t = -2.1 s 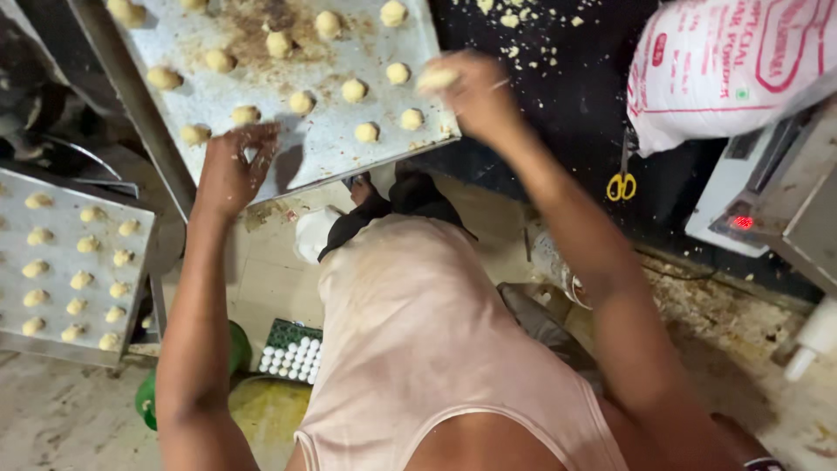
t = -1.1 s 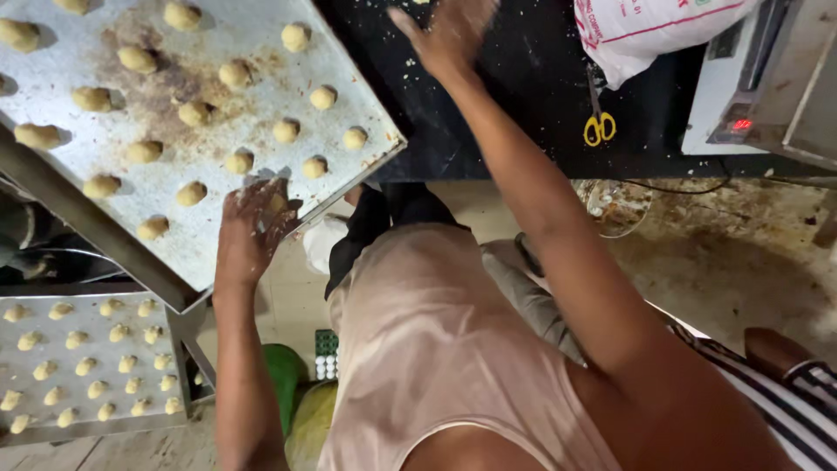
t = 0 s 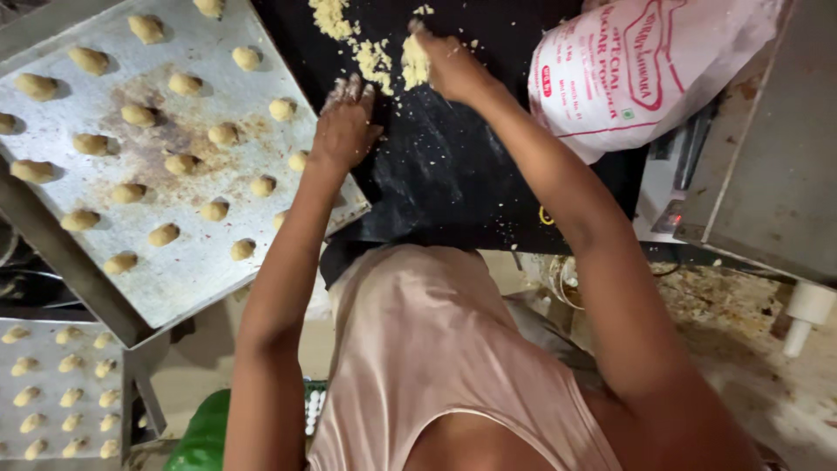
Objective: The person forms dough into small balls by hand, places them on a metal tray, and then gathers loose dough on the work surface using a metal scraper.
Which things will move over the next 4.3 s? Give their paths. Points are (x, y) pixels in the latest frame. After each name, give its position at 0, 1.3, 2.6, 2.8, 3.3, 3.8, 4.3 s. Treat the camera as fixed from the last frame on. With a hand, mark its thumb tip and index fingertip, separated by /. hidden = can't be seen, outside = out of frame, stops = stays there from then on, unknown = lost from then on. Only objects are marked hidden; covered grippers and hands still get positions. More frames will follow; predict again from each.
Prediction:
small pale dough ball: (415, 62) (417, 54) (411, 80) (411, 72) (401, 70) (408, 79) (415, 78)
left hand: (378, 128)/(369, 84) (399, 89)/(404, 64) (356, 100)/(354, 95) (351, 96)/(346, 93) (349, 96)/(347, 97) (356, 99)/(348, 86) (356, 95)/(348, 81)
right hand: (430, 60)/(410, 33) (438, 63)/(418, 53) (428, 81)/(402, 56) (416, 80)/(411, 57) (408, 70)/(403, 58) (422, 79)/(402, 67) (418, 95)/(415, 58)

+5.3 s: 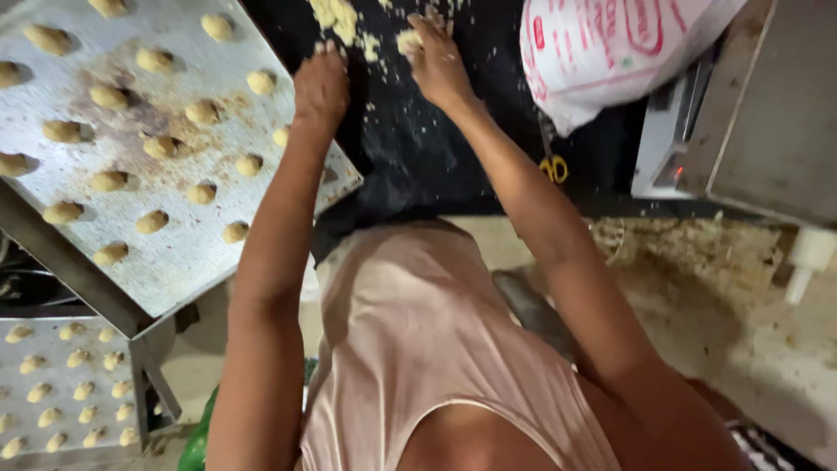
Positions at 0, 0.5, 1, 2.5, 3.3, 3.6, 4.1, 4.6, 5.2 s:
small pale dough ball: (408, 42) (405, 41) (401, 40) hidden (403, 49) (395, 41) (430, 40) (426, 45) (417, 68)
left hand: (340, 66)/(330, 48) (335, 71)/(334, 66) (340, 66)/(341, 66) (348, 63)/(349, 43) (371, 82)/(374, 70) (379, 102)/(381, 91) (362, 117)/(368, 98) (377, 116)/(385, 98) (368, 99)/(373, 82)
right hand: (414, 53)/(413, 14) (398, 43)/(410, 27) (395, 46)/(402, 31) (405, 70)/(388, 37) (415, 49)/(397, 32) (404, 36)/(404, 18) (440, 40)/(424, 32) (429, 53)/(420, 38) (428, 72)/(406, 50)

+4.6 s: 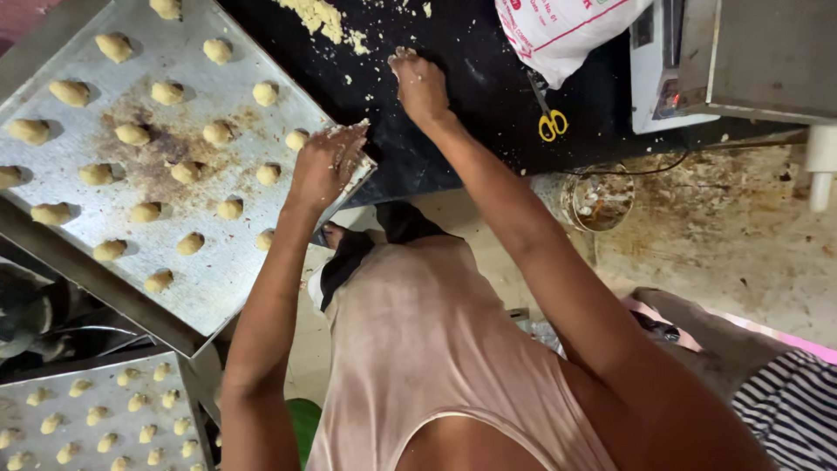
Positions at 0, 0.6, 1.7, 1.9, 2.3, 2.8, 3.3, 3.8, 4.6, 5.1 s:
small pale dough ball: (398, 60) (391, 90) (382, 102) (382, 103) (381, 93) (400, 89) (398, 86) (382, 91) (388, 89) (397, 83)
left hand: (358, 148)/(363, 129) (345, 135)/(347, 118) (334, 148)/(333, 130) (332, 147)/(331, 130) (332, 150)/(332, 132) (325, 143)/(324, 128) (329, 144)/(330, 127) (333, 150)/(332, 133) (331, 149)/(328, 131) (322, 150)/(318, 137)
right hand: (402, 68)/(391, 54) (403, 91)/(377, 74) (386, 105)/(375, 78) (385, 108)/(369, 78) (376, 85)/(368, 70) (409, 62)/(390, 68) (396, 99)/(394, 54) (381, 99)/(376, 65) (392, 99)/(382, 72) (399, 97)/(384, 57)

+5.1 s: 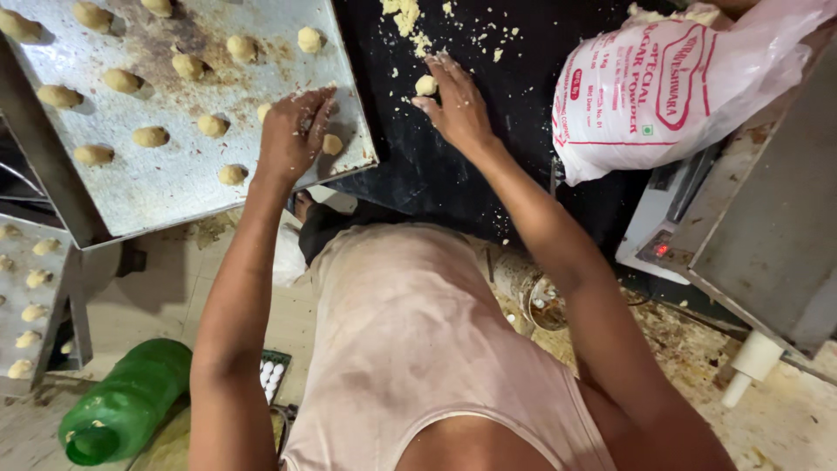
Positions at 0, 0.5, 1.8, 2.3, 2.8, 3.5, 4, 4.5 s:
small pale dough ball: (426, 85) (438, 81) (173, 188) stops
small pale dough ball: hidden hidden hidden hidden hidden (430, 58) (439, 46) (436, 40)
left hand: (329, 104)/(331, 90) (301, 105)/(303, 92) (217, 219)/(211, 182) (227, 197)/(226, 167) (280, 164)/(284, 137) (366, 74)/(361, 56) stops
right hand: (420, 102)/(425, 60) (441, 94)/(435, 68) (320, 130)/(305, 101) (415, 49)/(463, 28) unknown

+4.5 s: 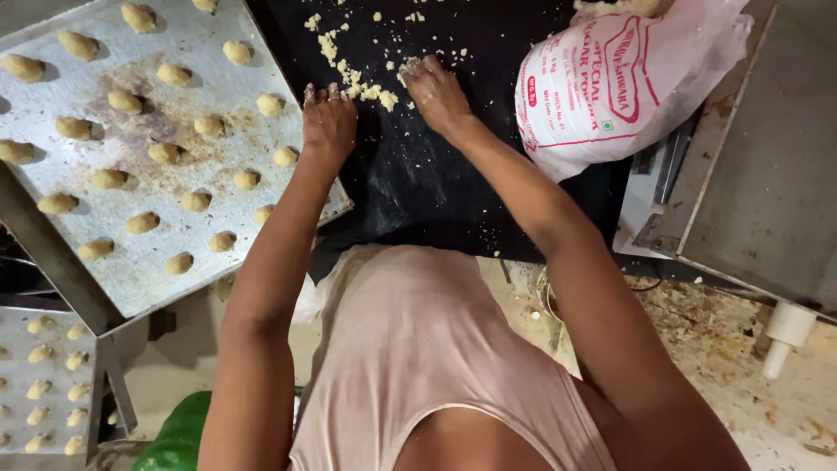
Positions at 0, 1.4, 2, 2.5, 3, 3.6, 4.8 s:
small pale dough ball: (407, 72) (395, 73) (390, 71) (393, 66) (382, 69) (382, 71) (390, 75)
left hand: (344, 119)/(340, 100) (347, 123)/(342, 107) (344, 124)/(341, 111) (345, 125)/(342, 102) (349, 127)/(343, 101) (349, 133)/(342, 107) (349, 137)/(341, 101)
right hand: (424, 89)/(403, 69) (410, 88)/(393, 74) (415, 82)/(389, 71) (411, 71)/(390, 61) (402, 79)/(381, 62) (399, 84)/(374, 73) (395, 78)/(380, 57)

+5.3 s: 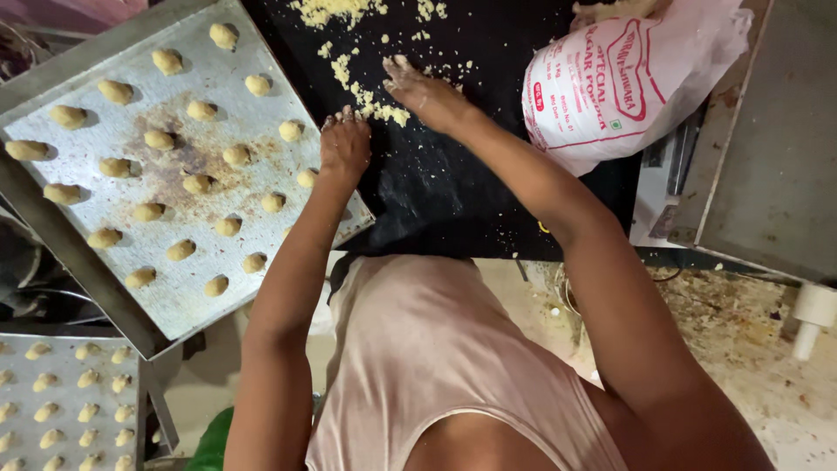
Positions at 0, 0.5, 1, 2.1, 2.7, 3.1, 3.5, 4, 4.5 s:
right hand: (406, 93)/(388, 71) (410, 87)/(393, 77) (405, 91)/(395, 70) (396, 95)/(388, 71) (394, 86)/(376, 76) (404, 87)/(383, 65) (404, 76)/(385, 56) (395, 90)/(383, 69) (399, 88)/(387, 71)

